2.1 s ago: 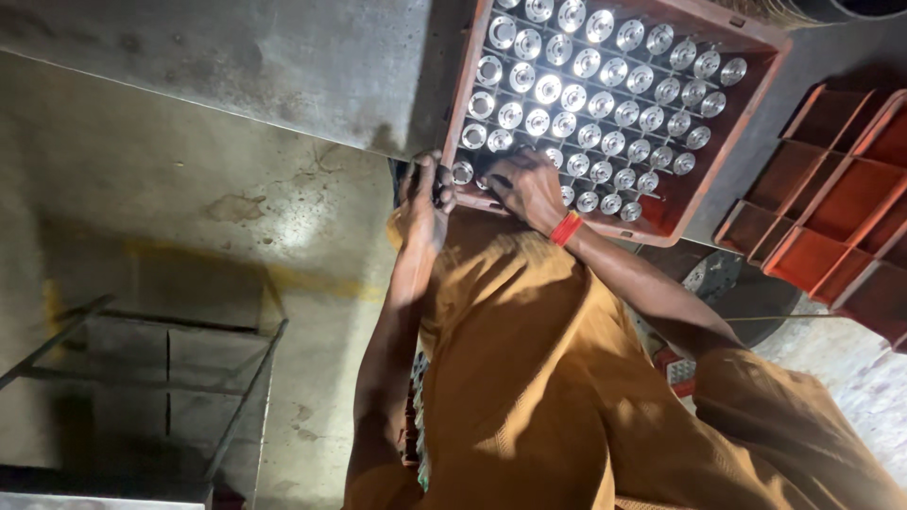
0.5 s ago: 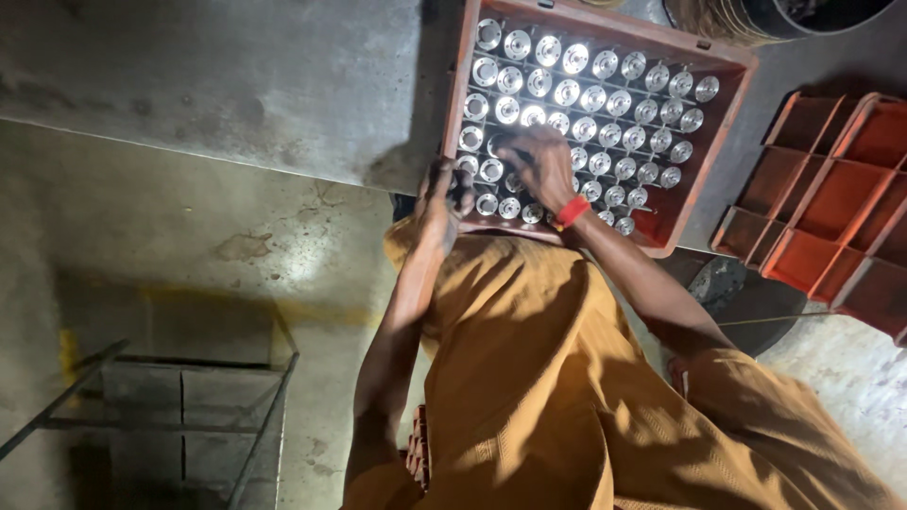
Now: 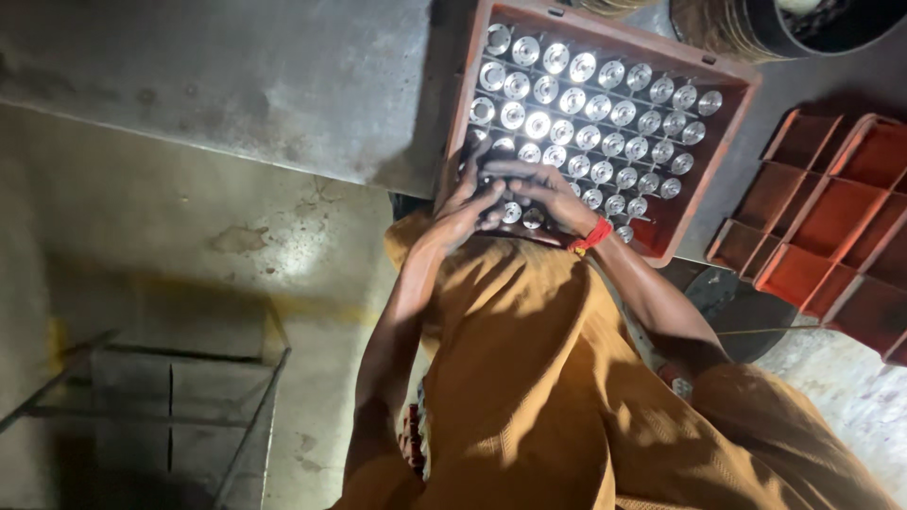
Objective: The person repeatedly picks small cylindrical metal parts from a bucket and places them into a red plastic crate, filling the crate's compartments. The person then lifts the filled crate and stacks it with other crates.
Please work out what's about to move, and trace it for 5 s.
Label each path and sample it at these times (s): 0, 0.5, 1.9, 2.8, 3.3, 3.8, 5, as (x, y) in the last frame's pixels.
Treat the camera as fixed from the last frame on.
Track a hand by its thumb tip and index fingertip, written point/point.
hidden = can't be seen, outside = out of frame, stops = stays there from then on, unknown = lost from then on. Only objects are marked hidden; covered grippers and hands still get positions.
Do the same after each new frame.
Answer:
handful of small dark metal parts: (486, 203) (470, 190) (469, 155) hidden hidden hidden hidden
left hand: (501, 189)/(489, 143) (463, 161)/(472, 155) (472, 146)/(474, 137) (470, 118)/(418, 106) (467, 113)/(415, 89) (467, 114)/(420, 88) (479, 111)/(443, 82)
right hand: (508, 189)/(492, 165) (521, 122)/(523, 118) (497, 140)/(496, 132) unknown

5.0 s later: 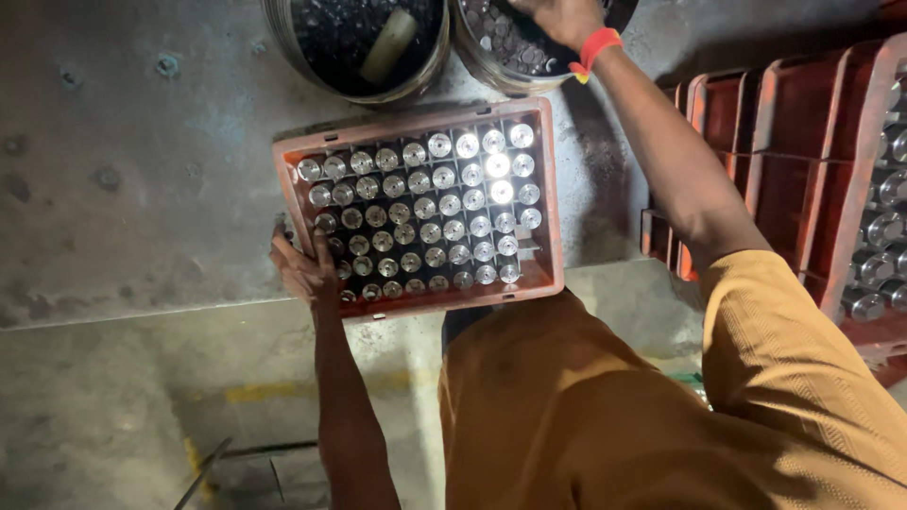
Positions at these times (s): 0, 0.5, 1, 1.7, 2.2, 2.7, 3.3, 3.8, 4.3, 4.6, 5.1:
handful of small dark metal parts: hidden hidden (523, 131) (360, 294) (354, 300) (386, 304) (381, 296) (411, 300) (404, 303) (434, 306) (418, 295)
left hand: (319, 227)/(278, 220) (319, 227)/(281, 222) (318, 234)/(288, 221) (364, 272)/(383, 262) (327, 279)/(346, 277) (381, 284)/(391, 270) (362, 276)/(376, 275) (402, 270)/(417, 268) (397, 274)/(415, 267) (433, 281)/(439, 268) (411, 267)/(426, 267)

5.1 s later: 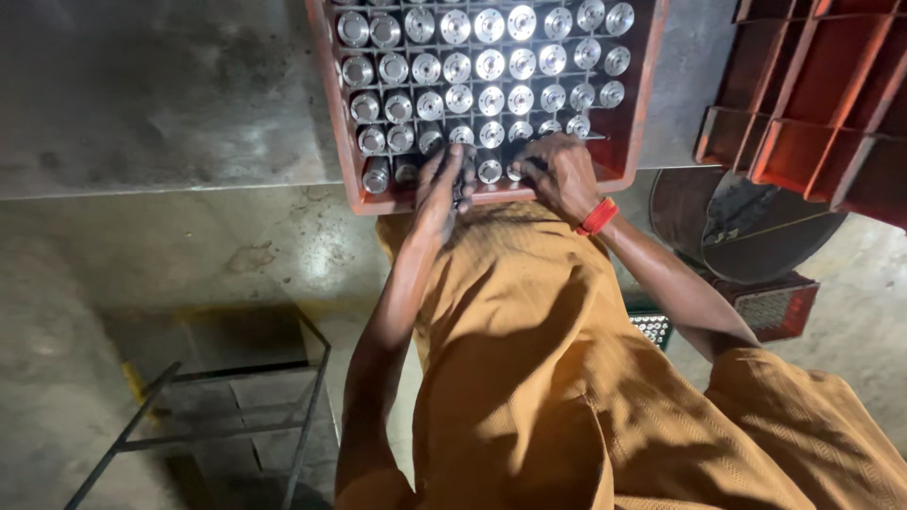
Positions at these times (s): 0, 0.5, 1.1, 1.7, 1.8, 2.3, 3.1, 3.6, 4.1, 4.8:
handful of small dark metal parts: (461, 184) (483, 174) (525, 195) (487, 174) (488, 173) (446, 178) (405, 170) (410, 164) (404, 161) (405, 145)
left hand: (458, 147)/(471, 151) (476, 143)/(494, 142) (539, 161)/(545, 162) (478, 140)/(493, 148) (481, 140)/(491, 149) (439, 146)/(444, 143) (392, 134)/(403, 134) (392, 130)/(408, 136) (390, 126)/(405, 138) (386, 114)/(408, 109)
right hand: (519, 167)/(524, 163) (550, 163)/(553, 150) (544, 174)/(532, 153) (571, 166)/(577, 159) (569, 157)/(574, 146) (473, 142)/(475, 131) (443, 130)/(444, 119) (423, 113)/(422, 92) (428, 70)/(429, 65) (436, 58)/(437, 43)

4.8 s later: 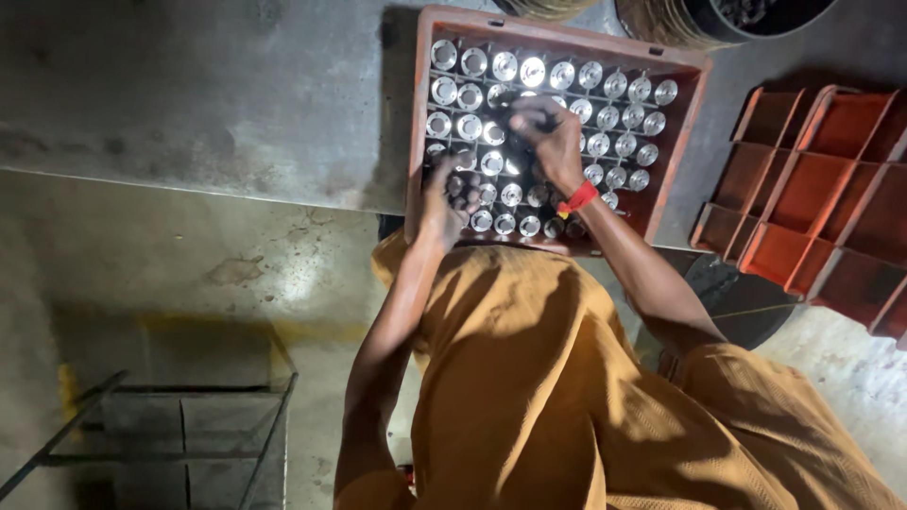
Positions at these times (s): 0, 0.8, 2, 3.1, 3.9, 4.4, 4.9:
handful of small dark metal parts: (461, 191) (463, 188) (462, 213) (474, 203) (475, 194) (476, 194) (472, 186)
left hand: (450, 163)/(469, 161) (459, 155)/(470, 153) (451, 186)/(465, 190) (468, 174)/(477, 177) (471, 168)/(486, 167) (493, 179)/(490, 163) (482, 165)/(485, 151)
right hand: (506, 126)/(508, 114) (497, 117)/(501, 101) (522, 187)/(524, 180) (515, 157)/(524, 151) (525, 120)/(524, 120) (523, 137)/(525, 131) (516, 116)/(519, 106)

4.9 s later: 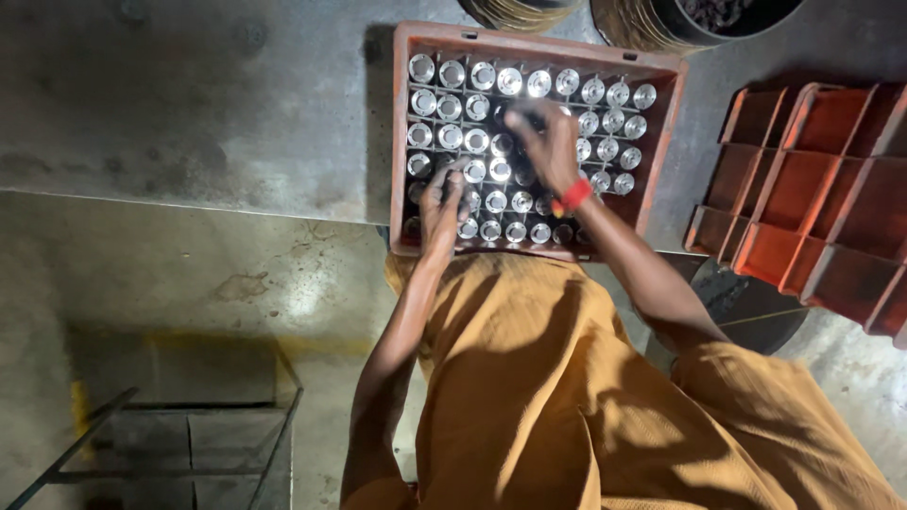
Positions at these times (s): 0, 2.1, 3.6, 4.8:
handful of small dark metal parts: hidden hidden (727, 8) (466, 213)
left hand: (465, 173)/(469, 159) (398, 183)/(396, 177) (416, 183)/(421, 178) (445, 185)/(466, 198)

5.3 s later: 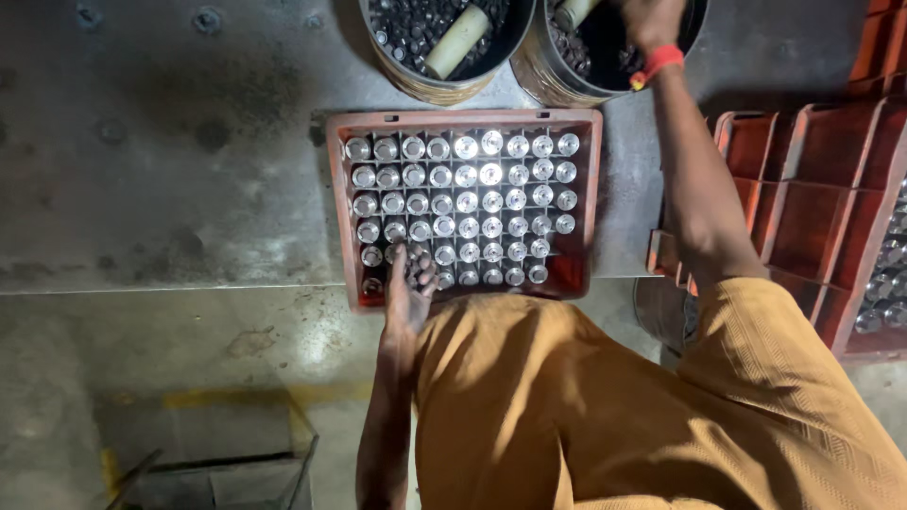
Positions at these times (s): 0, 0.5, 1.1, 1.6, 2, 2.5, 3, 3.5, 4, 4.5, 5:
handful of small dark metal parts: (419, 272) (422, 267) (437, 286) (431, 288) (461, 286) (443, 284) (474, 293) (463, 283) (497, 289) (476, 281) (474, 277)
left hand: (400, 248)/(415, 254) (400, 244)/(420, 250) (426, 257)/(435, 277) (417, 259)/(432, 275) (453, 254)/(466, 271) (428, 256)/(448, 272) (474, 260)/(483, 279) (453, 255)/(467, 266) (500, 259)/(507, 277) (467, 252)/(481, 265) (466, 247)/(477, 263)

